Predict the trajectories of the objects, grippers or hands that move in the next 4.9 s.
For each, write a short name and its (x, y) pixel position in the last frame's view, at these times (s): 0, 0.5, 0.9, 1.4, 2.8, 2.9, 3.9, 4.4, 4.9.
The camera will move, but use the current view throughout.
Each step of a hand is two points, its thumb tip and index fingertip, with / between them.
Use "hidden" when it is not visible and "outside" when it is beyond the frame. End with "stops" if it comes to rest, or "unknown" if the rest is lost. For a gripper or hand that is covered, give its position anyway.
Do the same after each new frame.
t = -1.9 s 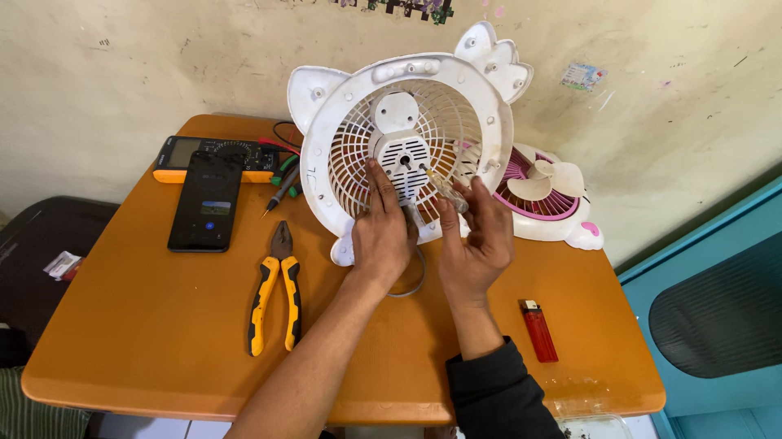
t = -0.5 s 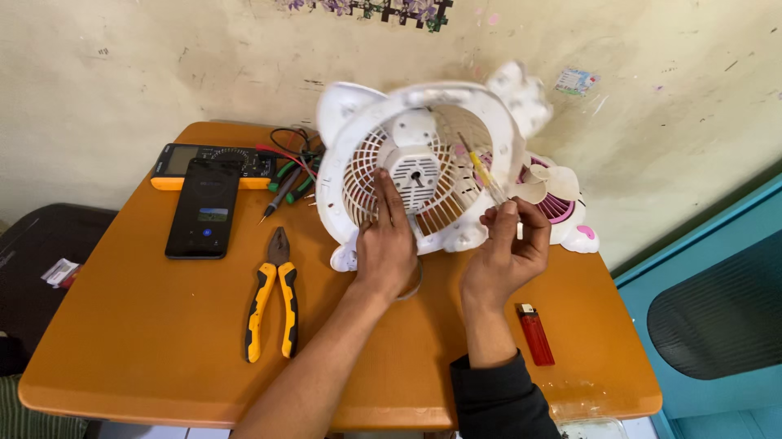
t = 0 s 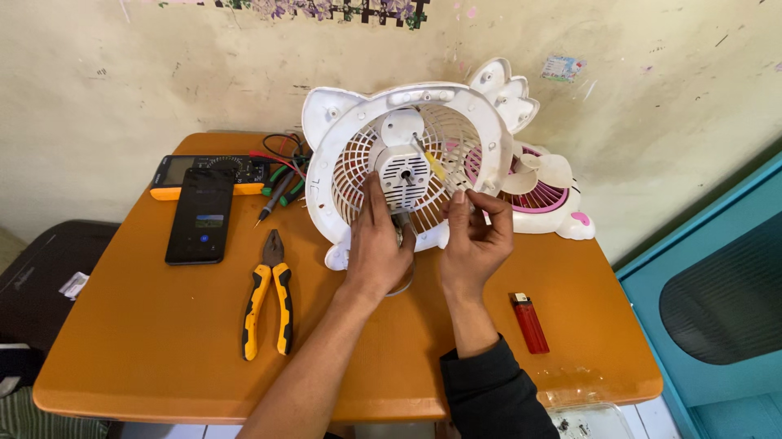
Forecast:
yellow screwdriver with clear handle: (439, 169) (438, 169) (442, 168) (432, 152) (425, 150) (438, 153) (435, 148) (436, 153) (438, 155)
left hand: (406, 228)/(369, 174) (424, 213)/(399, 149) (432, 182)/(405, 136) (441, 170)/(400, 130) (430, 174)/(383, 120) (445, 176)/(386, 122) stops
right hand: (459, 198)/(467, 199) (438, 195)/(457, 190) (444, 177)/(448, 167) (444, 157)/(430, 175) (434, 151)/(433, 143) (442, 149)/(431, 158) (439, 153)/(439, 170) (441, 154)/(432, 150) (453, 141)/(448, 164)

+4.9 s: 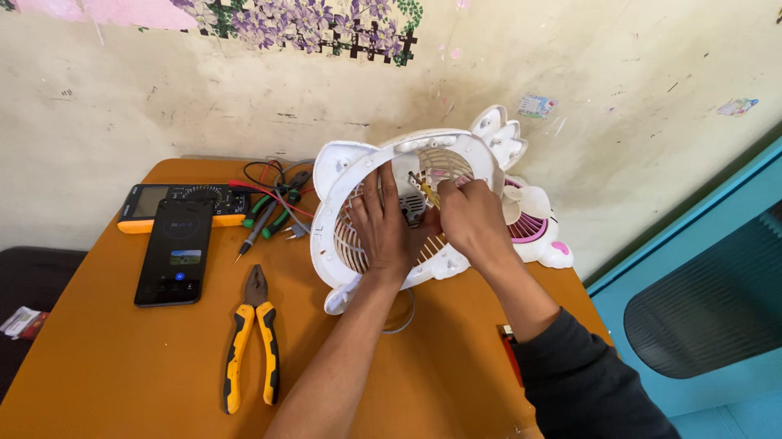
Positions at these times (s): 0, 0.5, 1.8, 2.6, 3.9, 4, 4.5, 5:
left hand: (433, 215)/(384, 162) (426, 218)/(383, 162) (429, 213)/(396, 171) (428, 217)/(400, 174) stops
right hand: (445, 181)/(439, 202) (432, 183)/(446, 200) (436, 210)/(437, 195) (443, 202)/(444, 202) (439, 216)/(434, 202) (440, 214)/(436, 198) (447, 209)/(438, 224) (452, 206)/(435, 226)

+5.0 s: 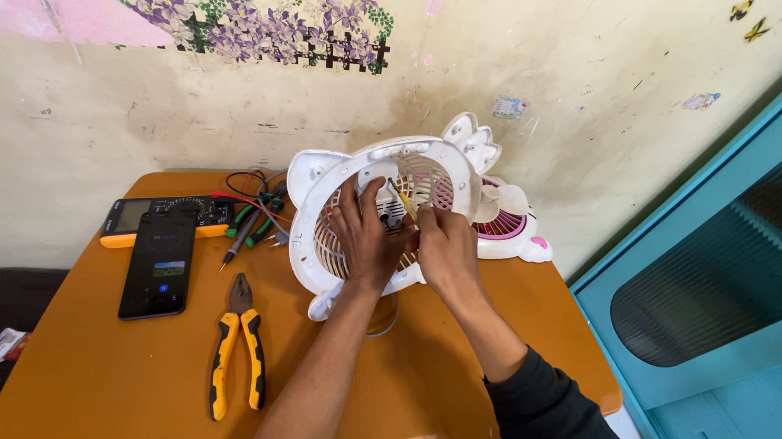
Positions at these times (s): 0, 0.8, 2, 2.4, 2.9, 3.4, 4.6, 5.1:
yellow screwdriver with clear handle: (409, 206) (413, 210) (427, 299) (416, 314) (423, 317) (496, 357) outside outside
left hand: (405, 225)/(378, 182) (408, 221)/(377, 181) (362, 261)/(377, 243) (370, 274)/(391, 263) (382, 278)/(389, 264) (458, 354)/(454, 346) outside outside
right hand: (425, 208)/(411, 227) (425, 217)/(423, 214) (438, 318)/(431, 301) (426, 330)/(417, 314) (435, 329)/(423, 323) (505, 378)/(499, 359) outside outside

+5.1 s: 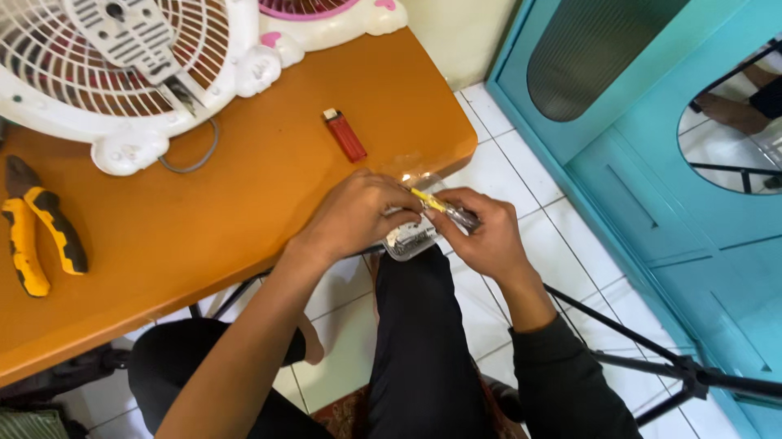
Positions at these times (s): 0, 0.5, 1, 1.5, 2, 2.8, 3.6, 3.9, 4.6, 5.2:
white cat-shaped fan housing: (116, 37) (116, 37) (116, 37) outside outside outside (138, 4) outside (155, 4) (148, 2)
yellow screwdriver with clear handle: (436, 204) (434, 187) (208, 45) outside outside outside outside outside outside outside
left hand: (414, 222)/(415, 210) (410, 199)/(411, 187) (158, 37)/(156, 26) outside outside (125, 10)/outside (153, 23)/outside (159, 35)/outside (165, 39)/outside (164, 34)/outside
right hand: (433, 212)/(436, 197) (434, 199)/(439, 186) (217, 65)/(222, 32) outside outside outside outside outside outside outside

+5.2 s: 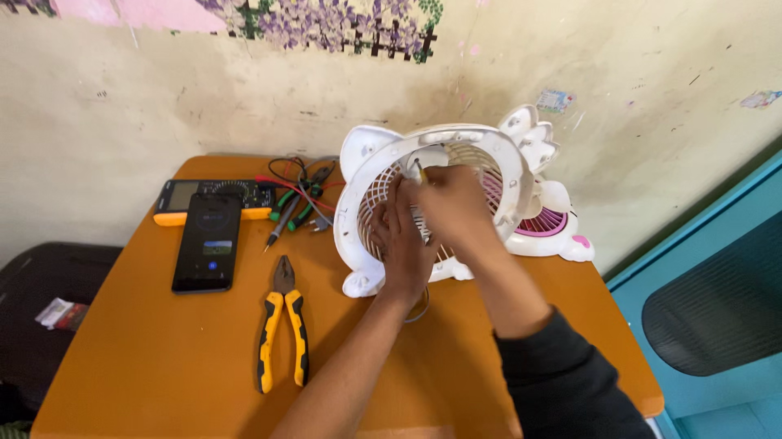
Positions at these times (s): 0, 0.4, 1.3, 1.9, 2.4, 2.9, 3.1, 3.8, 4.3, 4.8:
white cat-shaped fan housing: (430, 202) (430, 204) (431, 201) (431, 202) (429, 202) (451, 210) (453, 209) (428, 195) (404, 238) (425, 273)
yellow screwdriver with clear handle: (423, 176) (429, 178) (428, 176) (440, 182) (438, 183) (449, 174) (466, 170) (430, 142) (405, 190) (447, 216)
left hand: (443, 232)/(404, 185) (446, 236)/(403, 184) (439, 232)/(404, 184) (439, 227)/(401, 181) (433, 219)/(400, 180) (454, 225)/(422, 185) (460, 248)/(422, 189) (452, 244)/(412, 171) (426, 279)/(390, 219) (392, 305)/(423, 240)
right hand: (414, 187)/(414, 193) (433, 178)/(422, 196) (433, 186)/(435, 208) (454, 178)/(464, 181) (419, 200)/(450, 194) (461, 204)/(461, 187) (470, 177)/(484, 161) (440, 140)/(437, 119) (411, 175)/(408, 159) (435, 207)/(434, 186)

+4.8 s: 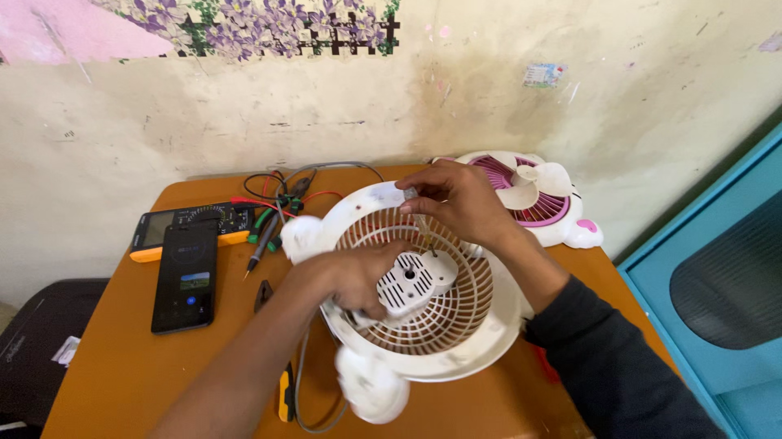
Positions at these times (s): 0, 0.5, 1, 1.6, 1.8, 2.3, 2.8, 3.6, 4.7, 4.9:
yellow screwdriver with clear handle: (420, 219) (435, 288) (431, 307) (419, 320) (434, 310) (436, 305) (427, 304) (440, 304) (438, 313) (435, 316)
left hand: (376, 320)/(405, 245) (404, 338)/(415, 290) (413, 365)/(428, 311) (413, 364)/(416, 326) (411, 366)/(420, 318) (414, 364)/(420, 320) (419, 361)/(432, 304) (421, 366)/(429, 318) (418, 366)/(431, 313) (424, 367)/(432, 313)
right hand: (405, 211)/(403, 188) (449, 280)/(438, 247) (445, 298)/(431, 282) (435, 303)/(434, 284) (441, 291)/(442, 275) (440, 293)/(435, 265) (433, 297)/(426, 271) (446, 294)/(445, 270) (439, 302)/(439, 272) (441, 308)/(437, 281)

